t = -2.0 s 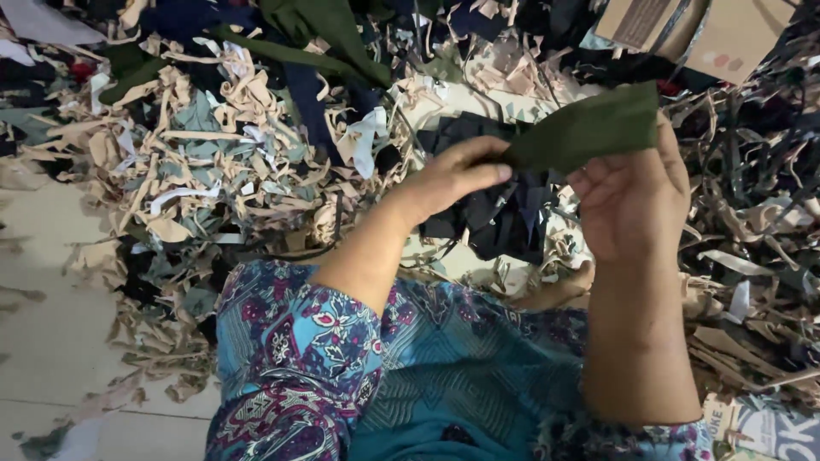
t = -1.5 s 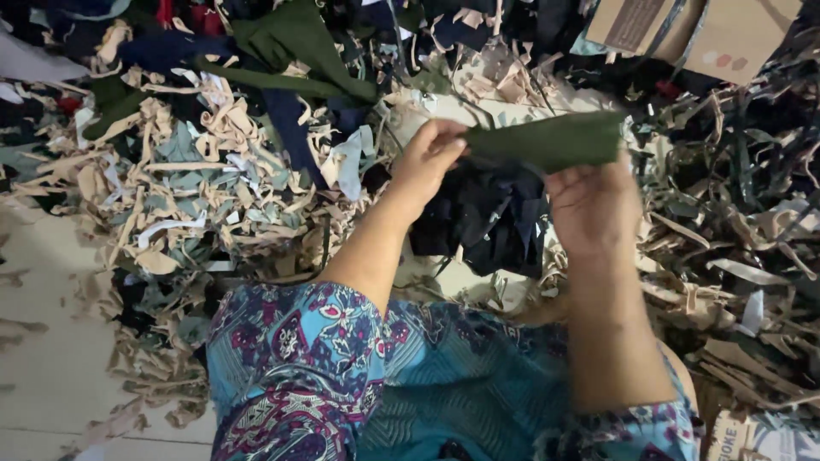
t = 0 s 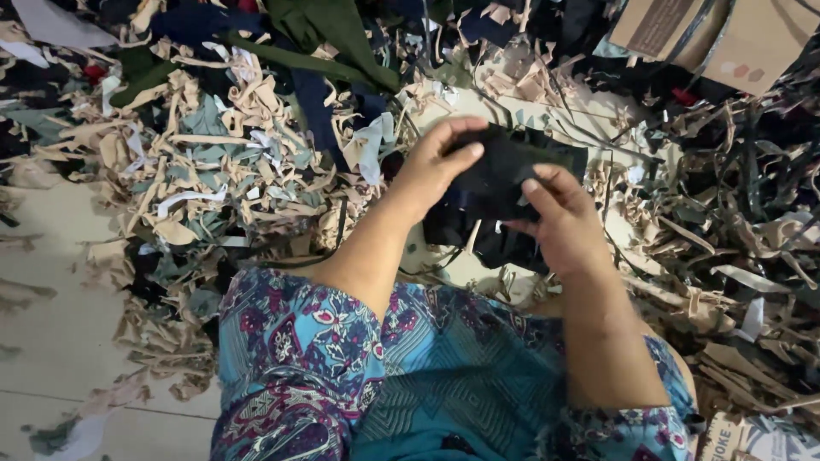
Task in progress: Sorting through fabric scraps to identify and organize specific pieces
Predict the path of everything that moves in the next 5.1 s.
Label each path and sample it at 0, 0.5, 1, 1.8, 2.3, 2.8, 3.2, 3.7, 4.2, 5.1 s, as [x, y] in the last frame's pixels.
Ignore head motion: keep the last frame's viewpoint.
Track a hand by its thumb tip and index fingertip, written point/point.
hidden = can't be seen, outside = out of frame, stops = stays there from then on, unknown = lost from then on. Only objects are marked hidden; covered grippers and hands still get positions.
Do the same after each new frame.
black fabric piece: [493, 169] [466, 184] [477, 196] [474, 190] stops
bunch of beige and grey fabric shreds: [237, 160] [237, 160] [237, 160] [237, 160] [237, 160] [237, 160] [246, 142] [225, 107] [212, 124] [243, 10]
left hand: [483, 153]/[483, 120] [444, 142]/[468, 111] [468, 184]/[485, 170] [491, 210]/[505, 162] [480, 218]/[487, 172] [355, 135]/[345, 109] [152, 133]/[150, 112] [66, 148]/[40, 119] [87, 165]/[61, 143] [104, 150]/[53, 77]
right hand: [526, 182]/[527, 171] [472, 229]/[482, 222] [514, 209]/[515, 203] [511, 192]/[513, 155] [491, 197]/[495, 165] [404, 212]/[392, 183] [247, 182]/[229, 142] [219, 115]/[182, 69] [231, 111]/[219, 91] outside

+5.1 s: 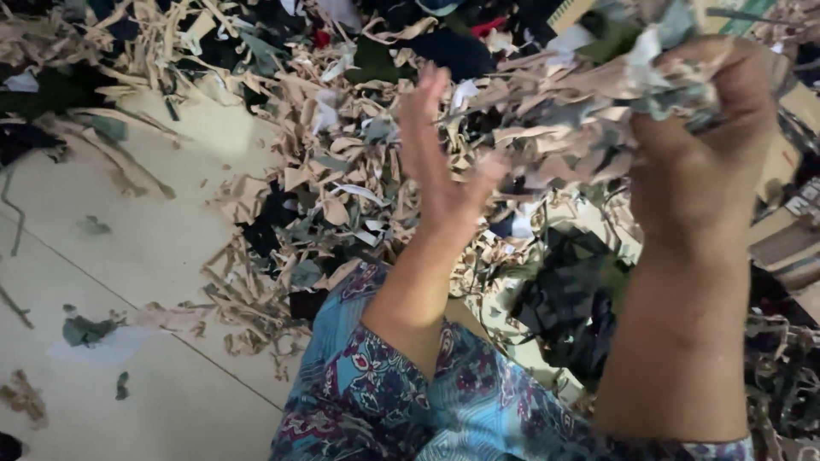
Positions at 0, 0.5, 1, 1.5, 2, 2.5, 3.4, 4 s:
bunch of beige and grey fabric shreds: [609, 115] [610, 216] [612, 275] [612, 314] [623, 310] [603, 316] [621, 318] [616, 324]
left hand: [490, 169]/[439, 82] [527, 159]/[536, 154] [604, 208]/[608, 186] [583, 294]/[588, 256] [611, 295]/[617, 276] [606, 295]/[614, 282] [583, 352]/[612, 342] [612, 294]/[620, 279]

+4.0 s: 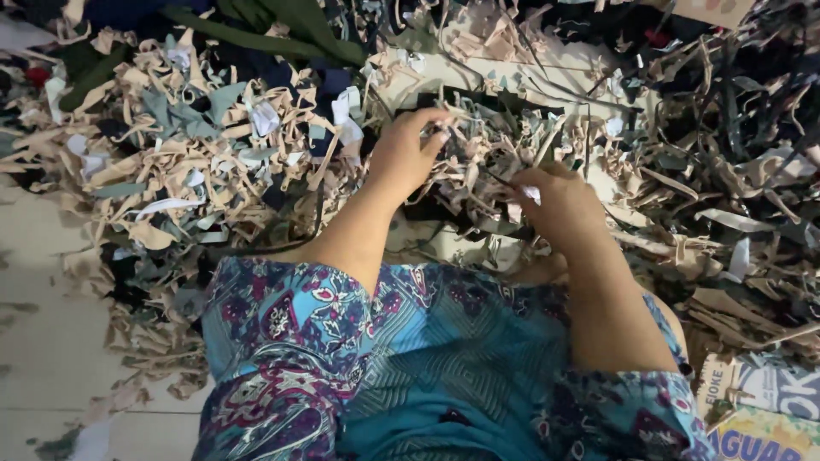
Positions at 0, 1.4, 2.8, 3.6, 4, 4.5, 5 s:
olive green pointed fabric piece: [87, 70] [87, 70] [87, 70] outside [303, 58] [503, 166] [510, 172]
olive green short fabric strip: hidden hidden hidden hidden hidden [393, 171] [464, 164]
left hand: [448, 142]/[448, 120] [468, 191]/[480, 144] [69, 173]/[64, 174] [19, 152]/outside [261, 84]/[287, 78] [381, 121]/[391, 108] [445, 140]/[458, 122]
right hand: [512, 191]/[513, 181] [482, 160]/[489, 125] [136, 188]/[114, 167] outside [336, 21]/[340, 20] [533, 142]/[528, 154] [543, 164]/[548, 143]

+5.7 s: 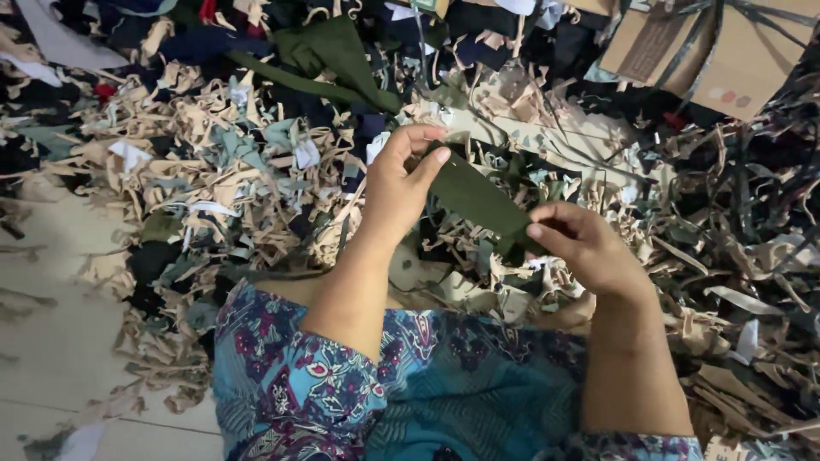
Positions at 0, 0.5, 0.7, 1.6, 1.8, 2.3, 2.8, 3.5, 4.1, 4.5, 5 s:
olive green pointed fabric piece: [528, 205] [528, 205] [528, 205] [568, 192] [549, 198] [502, 180] [493, 183] stops
olive green short fabric strip: [477, 199] [480, 195] [478, 188] [488, 169] [488, 169] [488, 169] hidden hidden hidden hidden hidden
long navy fabric strip: [218, 49] [218, 49] [218, 49] [218, 49] [218, 49] [218, 49] [218, 49] [218, 49] [218, 49] [218, 49] [274, 76]
left hand: [448, 152]/[443, 135] [457, 146]/[464, 118] [437, 156]/[454, 144] [532, 228]/[530, 200] [505, 198]/[501, 189] [470, 171]/[464, 149] [457, 248]/[486, 225] [490, 233]/[510, 198] [488, 229]/[494, 187] [354, 143]/[343, 119] [245, 150]/[231, 124]
right hand: [523, 236]/[519, 227] [469, 236]/[478, 229] [465, 226]/[468, 222] [596, 179]/[598, 177] [603, 181]/[607, 184] [571, 200]/[581, 197] [514, 265]/[507, 249] [538, 223]/[533, 201] [501, 214]/[502, 186] [430, 202]/[424, 185] [304, 112]/[316, 106]

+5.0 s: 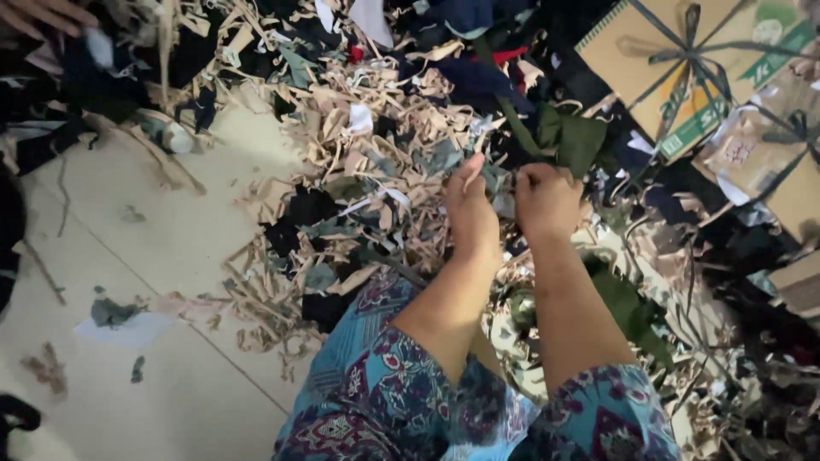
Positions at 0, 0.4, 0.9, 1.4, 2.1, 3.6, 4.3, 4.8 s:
long navy fabric strip: [506, 128] [607, 108] [484, 177] [545, 215] [598, 347] [719, 427] [652, 370] [662, 362]
left hand: [478, 181]/[480, 155] [474, 171]/[507, 155] [489, 166]/[504, 167] [569, 266]/[549, 279] [590, 245]/[602, 259] [662, 383]/[655, 358] [633, 350]/[625, 338] [630, 351]/[640, 339]
right hand: [520, 172]/[527, 171] [663, 130]/[658, 136] [557, 327]/[545, 320] [583, 277]/[580, 265] [734, 425]/[715, 404] [779, 442]/[770, 423] [689, 380]/[683, 378] [680, 396]/[681, 393]

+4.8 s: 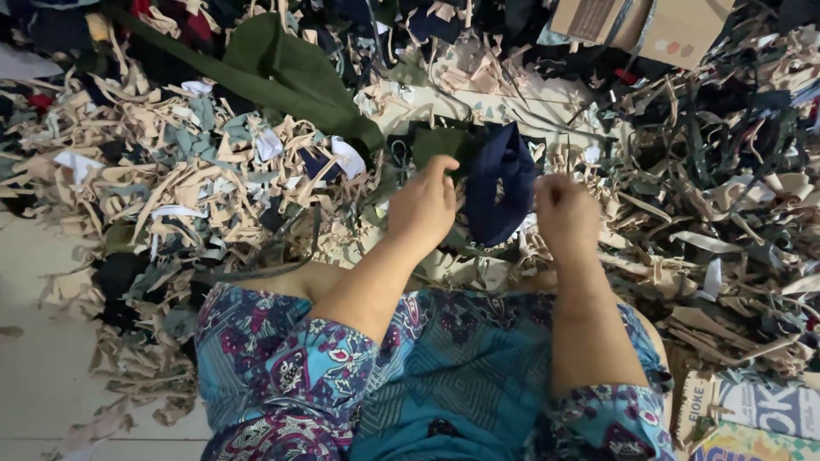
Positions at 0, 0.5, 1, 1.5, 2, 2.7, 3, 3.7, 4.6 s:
long olive green fabric offcut: [292, 77] [292, 77] [292, 77] [249, 69] [297, 122] [365, 195] [393, 232] [517, 260] [555, 225]
left hand: [452, 185]/[457, 168] [463, 228]/[457, 168] [432, 166]/[415, 131] [254, 122]/[290, 119] [300, 136]/[317, 135] [473, 296]/[494, 286] [467, 310]/[494, 291] [388, 212]/[400, 200] [261, 113]/[277, 106]
right hand: [529, 189]/[532, 185] [472, 183]/[493, 148] [443, 168]/[453, 138] [342, 129]/[347, 119] [373, 194]/[371, 205] [388, 214]/[396, 181] [451, 237]/[441, 254] [626, 278]/[626, 265] [632, 236]/[635, 219]

